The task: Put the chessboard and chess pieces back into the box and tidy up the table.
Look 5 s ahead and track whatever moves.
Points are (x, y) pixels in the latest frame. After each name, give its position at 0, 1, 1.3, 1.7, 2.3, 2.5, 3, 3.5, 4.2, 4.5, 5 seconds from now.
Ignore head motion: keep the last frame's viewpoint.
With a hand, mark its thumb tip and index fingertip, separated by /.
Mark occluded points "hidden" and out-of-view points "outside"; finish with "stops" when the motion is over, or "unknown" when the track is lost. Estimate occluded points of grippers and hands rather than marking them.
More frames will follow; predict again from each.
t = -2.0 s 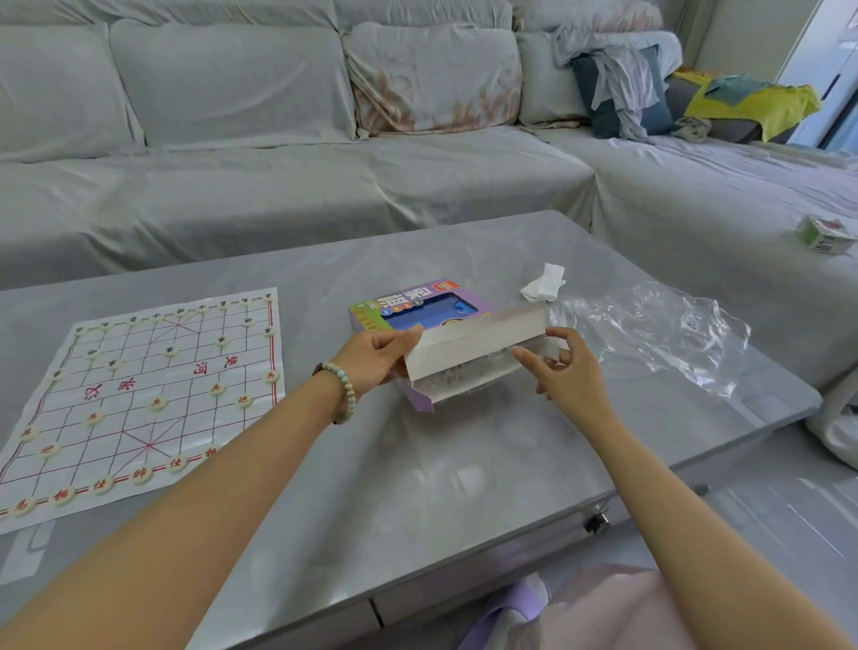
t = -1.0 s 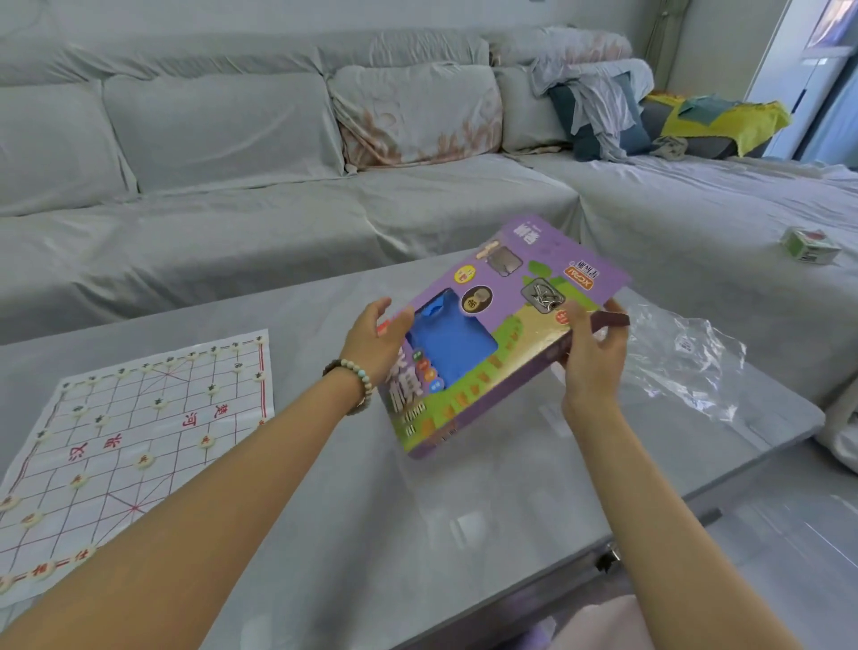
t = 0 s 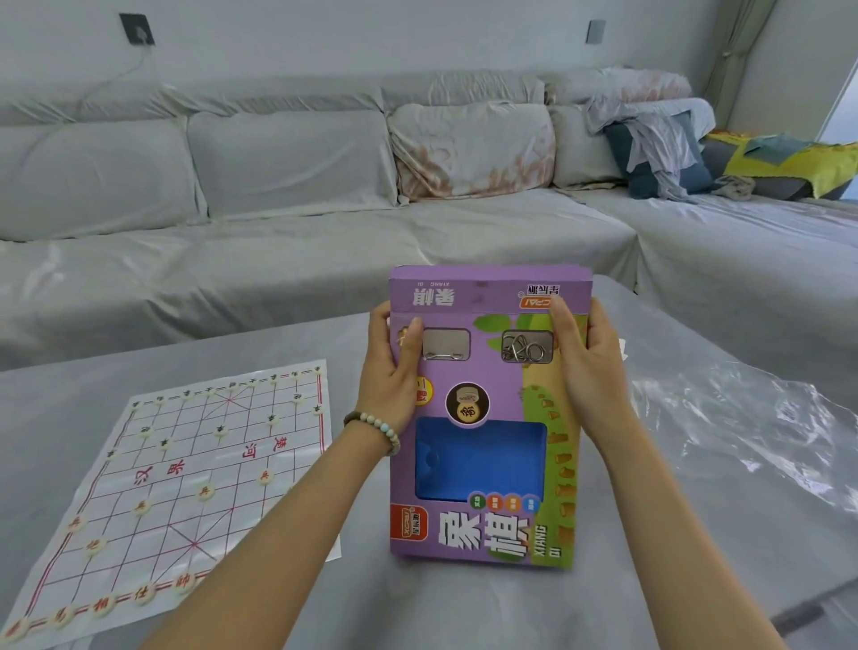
purple Chinese chess box: (485, 422) (483, 435) (483, 437) (482, 440) (492, 434) (521, 383) (470, 406) (477, 357) (524, 312) stops
crumpled white tissue: (606, 357) (606, 357) (606, 357) (606, 357) (606, 357) (606, 357) (606, 357) (606, 357) (606, 357) (588, 386) (534, 424)
left hand: (418, 321)/(418, 307) (402, 301)/(420, 298) (401, 300)/(418, 306) (401, 299)/(417, 315) (422, 336)/(403, 312) (456, 394)/(432, 380) (442, 443)/(397, 395) (458, 371)/(423, 346) (514, 317)/(478, 301) (479, 324)/(466, 334) (497, 376)/(537, 395)
right hand: (556, 296)/(543, 295) (554, 303)/(547, 300) (544, 296)/(540, 303) (545, 295)/(536, 304) (565, 316)/(578, 326) (632, 347)/(631, 354) (559, 411)/(570, 402) (528, 364)/(528, 344) (585, 299)/(595, 296) (577, 376)/(579, 372) (576, 394)/(528, 408)

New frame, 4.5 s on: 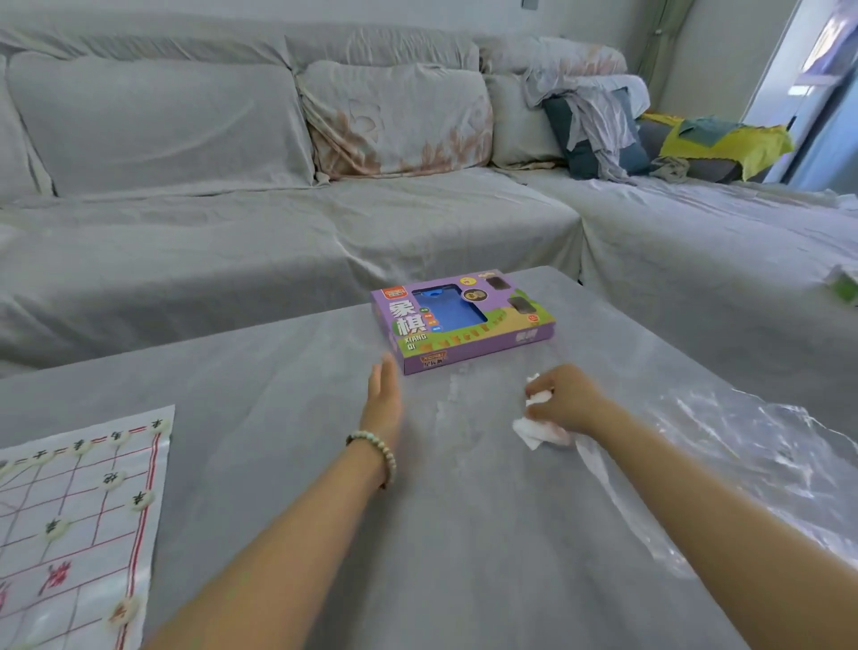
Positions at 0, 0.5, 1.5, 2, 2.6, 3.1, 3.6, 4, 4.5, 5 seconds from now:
crumpled white tissue: (540, 423) (464, 534) hidden hidden hidden hidden hidden hidden hidden hidden
clear plastic wrapper: (737, 462) (737, 462) (470, 544) (254, 640) (144, 636) hidden hidden hidden hidden hidden
left hand: (392, 348)/(380, 355) (409, 444)/(470, 469) (356, 504)/(397, 562) (115, 609)/outside outside unknown
right hand: (526, 408)/(528, 401) (529, 491)/(453, 512) (513, 581)/(473, 535) outside outside unknown

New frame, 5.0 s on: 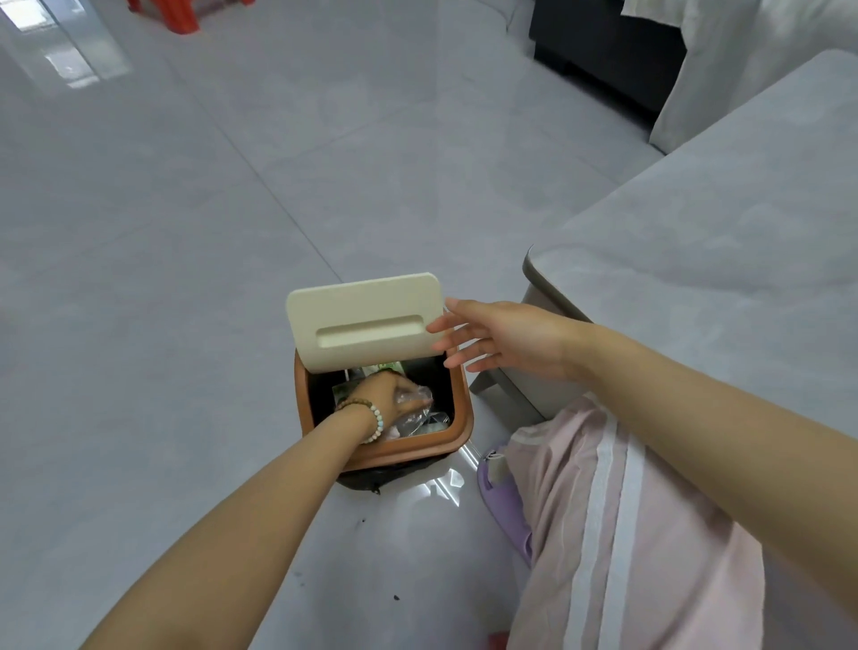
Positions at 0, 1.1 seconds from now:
cream trash can swing lid: (367, 323) (373, 344)
left hand: (430, 402)/(420, 393) (413, 368)/(431, 388)

